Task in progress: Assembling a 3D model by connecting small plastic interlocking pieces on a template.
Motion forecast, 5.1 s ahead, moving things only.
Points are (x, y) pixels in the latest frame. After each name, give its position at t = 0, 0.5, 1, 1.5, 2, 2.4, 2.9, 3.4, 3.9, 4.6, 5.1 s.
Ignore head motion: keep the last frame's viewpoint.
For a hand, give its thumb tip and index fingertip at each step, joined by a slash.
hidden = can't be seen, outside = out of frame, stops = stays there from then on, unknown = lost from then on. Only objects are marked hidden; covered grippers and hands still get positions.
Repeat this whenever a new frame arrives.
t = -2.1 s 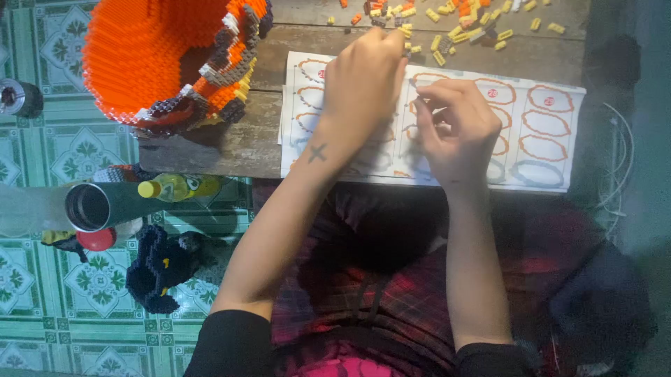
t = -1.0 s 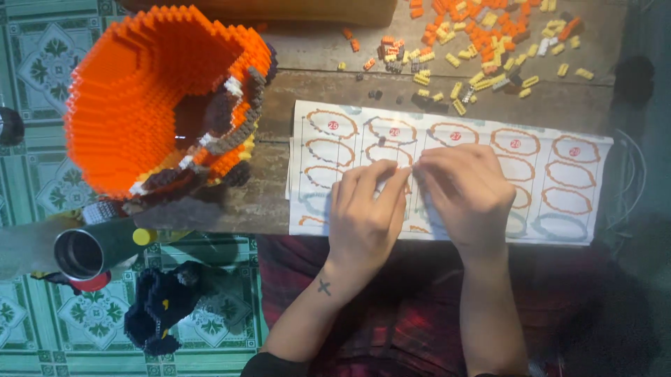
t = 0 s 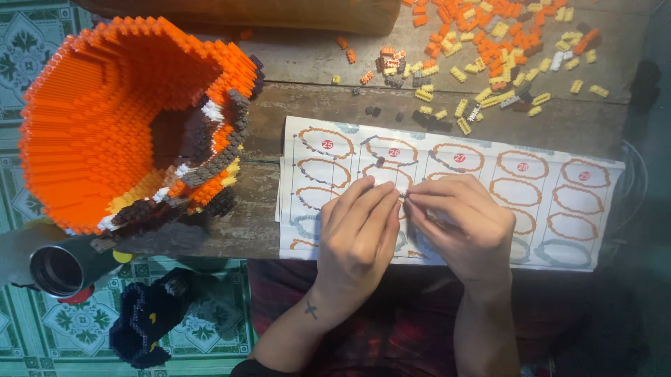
small strip of joined dark, orange and white bricks: (403, 195) (401, 196) (397, 197) (393, 197) (389, 197) (381, 209) (372, 223) (379, 224) (380, 226) (384, 227) (392, 231)
left hand: (399, 201)/(399, 191) (398, 202)/(398, 192) (398, 204)/(399, 194) (393, 210)/(397, 193) (391, 204)/(375, 180) (385, 217)/(389, 205) (381, 227)/(377, 208) (384, 229)/(388, 213) (387, 229)/(388, 211) (394, 231)/(398, 214) (399, 232)/(405, 228)
right hand: (404, 199)/(408, 199) (407, 195)/(408, 198) (412, 192)/(408, 198) (413, 223)/(420, 225) (414, 198)/(411, 196) (401, 169)/(392, 167) (432, 217)/(436, 208) (411, 221)/(413, 213) (406, 222)/(404, 217) (406, 229)/(405, 219) (413, 227)/(413, 226)

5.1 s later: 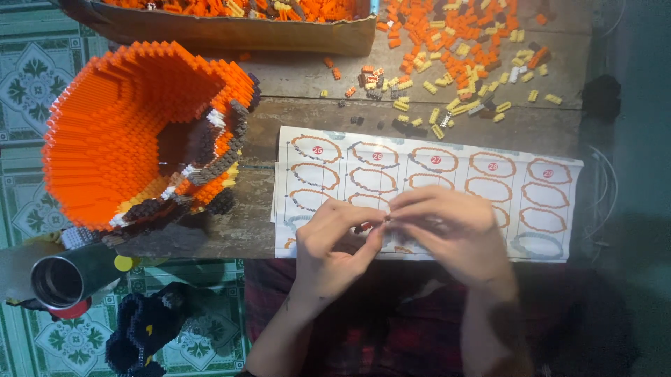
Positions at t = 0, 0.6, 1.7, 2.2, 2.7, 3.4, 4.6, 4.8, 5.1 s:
small strip of joined dark, orange and white bricks: (375, 223) (382, 211) (387, 205) (388, 204) (388, 204) (386, 204) (376, 211) stops
left hand: (382, 224)/(386, 218) (378, 201)/(369, 197) (380, 205)/(382, 202) (380, 205)/(378, 199) (380, 207)/(377, 200) (380, 207)/(378, 201) (375, 144)/(394, 123) (361, 95)/(363, 108) (374, 88)/(373, 99)
right hand: (395, 219)/(393, 217) (419, 186)/(419, 187) (399, 214)/(404, 213) (399, 208)/(397, 207) (396, 206)/(393, 209) (404, 206)/(397, 214) (388, 211)/(387, 204) (394, 217)/(391, 210) (384, 216)/(391, 206)

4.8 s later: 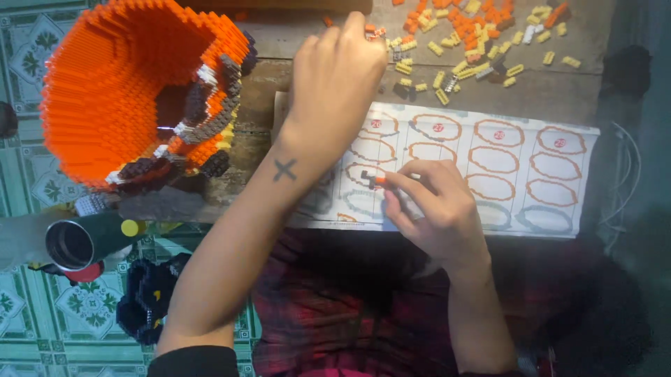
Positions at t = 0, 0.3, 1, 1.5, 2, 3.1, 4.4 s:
small strip of joined dark, orange and white bricks: (373, 179) (372, 180) (362, 180) (357, 179) (354, 171) stops
left hand: (360, 58)/(362, 71) (374, 50)/(373, 63) (345, 166)/(341, 162) (341, 182)/(346, 168) (343, 174)/(344, 165) (343, 171)/(345, 164) (346, 168)/(349, 158)
right hand: (390, 186)/(387, 178) (380, 185)/(387, 174) (375, 183)/(367, 170) (374, 194)/(363, 176) (366, 182)/(364, 173) (365, 177)/(359, 176) (367, 178)/(364, 170)

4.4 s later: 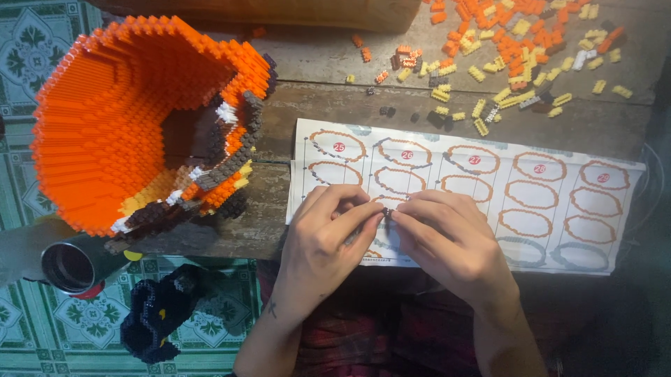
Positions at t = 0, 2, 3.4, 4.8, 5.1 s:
small strip of joined dark, orange and white bricks: (386, 212) (403, 210) (392, 202) (394, 201) (393, 208)
right hand: (400, 223)/(398, 217) (415, 233)/(416, 218) (418, 220)/(412, 213) (418, 219)/(414, 210) (423, 221)/(420, 208)

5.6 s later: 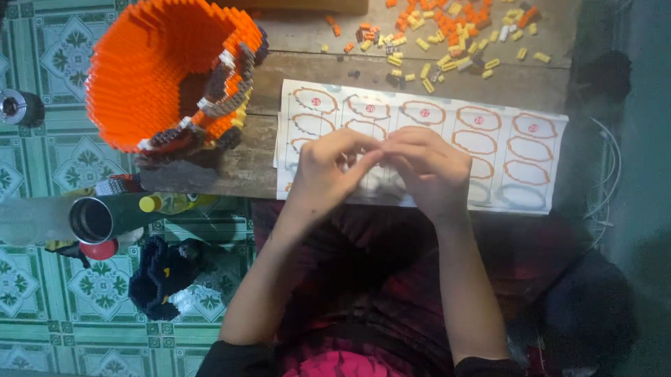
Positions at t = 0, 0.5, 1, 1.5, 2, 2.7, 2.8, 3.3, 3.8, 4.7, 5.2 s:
small strip of joined dark, orange and white bricks: (374, 150) (395, 160) (352, 162) (351, 150) (348, 145) (345, 142) stops
tiny white brick: hidden (409, 124) (391, 142) hidden hidden hidden hidden hidden hidden hidden hidden
left hand: (381, 151)/(379, 141) (377, 164)/(379, 155) (341, 170)/(337, 163) (346, 155)/(335, 157) (341, 146)/(334, 145) (342, 140)/(332, 139) stops
right hand: (381, 148)/(383, 146) (405, 126)/(412, 124) (394, 138)/(395, 136) (386, 138)/(381, 136) (383, 139)/(371, 140) (365, 148)/(361, 144) (362, 148)/(360, 144) (361, 148)/(360, 144) (363, 145)/(358, 145) (360, 145)/(354, 143) (353, 123)/(353, 110)

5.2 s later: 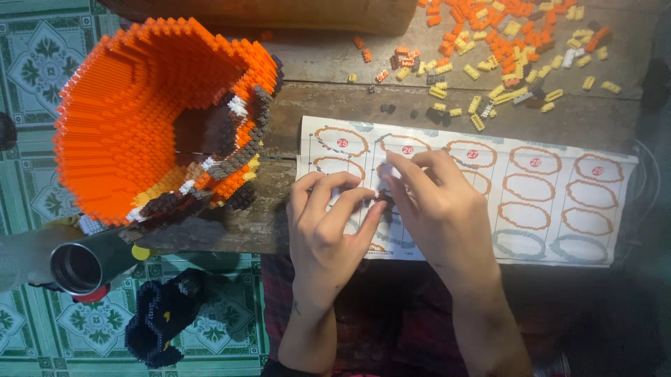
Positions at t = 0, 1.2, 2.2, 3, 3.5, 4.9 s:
small strip of joined dark, orange and white bricks: (383, 197) (388, 213) (379, 187) (381, 183) (379, 183) (368, 203)
left hand: (378, 197)/(371, 196) (372, 209)/(378, 205) (378, 205)/(379, 204) (379, 193)/(376, 186) stops
right hand: (392, 174)/(392, 160) (480, 195)/(483, 192) (453, 207)/(456, 199) (387, 180)/(391, 178) (387, 179)/(389, 177) (525, 85)/(533, 73)

